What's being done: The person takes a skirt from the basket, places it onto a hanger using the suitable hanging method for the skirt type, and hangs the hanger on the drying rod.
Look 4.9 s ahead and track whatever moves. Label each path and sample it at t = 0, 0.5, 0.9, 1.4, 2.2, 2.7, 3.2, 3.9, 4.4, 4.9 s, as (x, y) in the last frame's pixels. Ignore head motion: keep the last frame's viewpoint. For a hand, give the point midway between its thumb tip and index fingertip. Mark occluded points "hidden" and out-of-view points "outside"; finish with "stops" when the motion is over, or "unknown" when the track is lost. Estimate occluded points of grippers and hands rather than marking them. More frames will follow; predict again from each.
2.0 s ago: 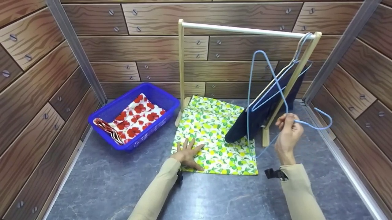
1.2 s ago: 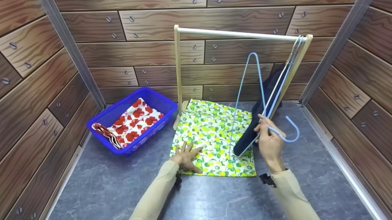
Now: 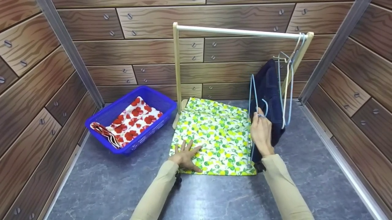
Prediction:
light blue wire hanger: (255, 116) (259, 122) (261, 124) (261, 126) (259, 129) (254, 128) (251, 131) (246, 134) (240, 132) (237, 134)
green and yellow lemon-print skirt: (213, 137) (213, 137) (213, 137) (213, 137) (204, 126) (201, 125) (208, 129) (211, 134) stops
left hand: (207, 159) (212, 160) (229, 170) (234, 166) (211, 128) (207, 127) (221, 136) (236, 158) (240, 163) (240, 154)
right hand: (261, 113) (265, 116) (265, 116) (265, 120) (263, 121) (261, 120) (255, 122) (248, 124) (243, 123) (244, 139)

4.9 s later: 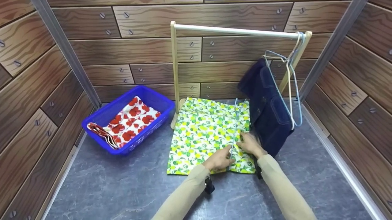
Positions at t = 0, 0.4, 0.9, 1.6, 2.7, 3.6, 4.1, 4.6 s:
light blue wire hanger: (236, 133) (228, 133) (221, 133) (218, 132) (214, 134) (208, 132) stops
left hand: (238, 153) (236, 142) (228, 135) (226, 128) (218, 129) (216, 125) (211, 125) (215, 124)
right hand: (243, 139) (242, 141) (242, 141) (240, 144) (240, 127) (240, 128) (240, 119) (244, 132)

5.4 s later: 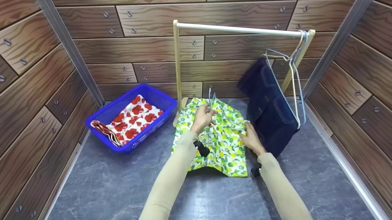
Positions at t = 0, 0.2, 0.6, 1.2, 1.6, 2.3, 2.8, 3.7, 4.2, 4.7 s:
light blue wire hanger: (209, 119) (210, 116) (212, 110) (213, 109) (215, 108) (222, 101) (231, 94) (239, 87) (244, 85) (251, 82)
green and yellow lemon-print skirt: (213, 137) (212, 135) (214, 132) (212, 131) (212, 130) (211, 128) (218, 123) (222, 114) (224, 112) (230, 107)
left hand: (216, 109) (216, 106) (217, 100) (218, 97) (220, 96) (224, 98) (226, 116) (233, 138) (231, 144) (229, 148)
right hand: (246, 129) (243, 131) (232, 136) (221, 138) (217, 146) (229, 141) (235, 134) (241, 128) (243, 128) (248, 126)

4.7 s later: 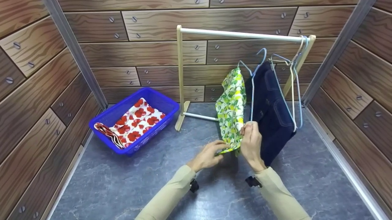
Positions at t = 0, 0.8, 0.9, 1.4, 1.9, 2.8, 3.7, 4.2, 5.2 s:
light blue wire hanger: (253, 86) (264, 81) (265, 80) (279, 75) (282, 71) (279, 74) (281, 75) (286, 75) (283, 76)
green and yellow lemon-print skirt: (232, 110) (242, 105) (243, 105) (251, 101) (255, 100) (253, 104) (255, 105) stops
left hand: (231, 152) (234, 152) (235, 152) (241, 147) (244, 144) (243, 144) (245, 146) stops
right hand: (250, 129) (259, 125) (260, 124) (271, 118) (275, 112) (273, 109) (280, 95) (286, 96) (281, 99)

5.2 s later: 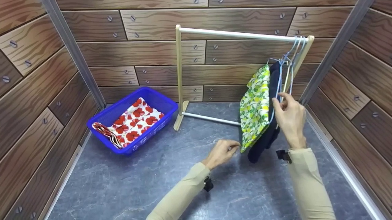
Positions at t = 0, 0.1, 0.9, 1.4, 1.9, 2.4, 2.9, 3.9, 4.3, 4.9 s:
white skirt with red flowers: (131, 123) (131, 123) (131, 123) (131, 123) (131, 123) (131, 123) (131, 123) (133, 121) (133, 120) (128, 110)
left hand: (244, 148) (242, 148) (221, 144) (198, 135) (167, 130) (146, 136) (133, 135) (132, 141) (128, 128) (131, 108)
right hand: (280, 99) (281, 100) (299, 105) (295, 102) (295, 93) (294, 88) (294, 86) (294, 85) (293, 86) (295, 90)

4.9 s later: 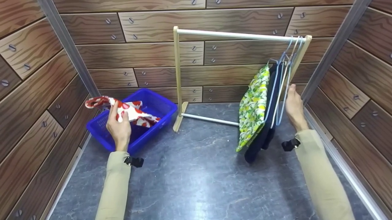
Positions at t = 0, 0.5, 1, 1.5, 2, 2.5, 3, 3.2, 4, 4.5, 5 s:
white skirt with red flowers: (126, 112) (122, 109) (129, 103) (135, 102) (169, 119) (188, 126) (191, 131) (189, 136) (195, 133) (203, 128) (204, 137)
left hand: (129, 110) (137, 96) (147, 93) (154, 90) (171, 97) (198, 108) (211, 109) (213, 111) (212, 142) (193, 142) (193, 144)
right hand: (293, 90) (291, 88) (278, 90) (248, 103) (230, 115) (210, 124) (213, 119) (213, 121) (228, 120) (239, 116) (245, 125)

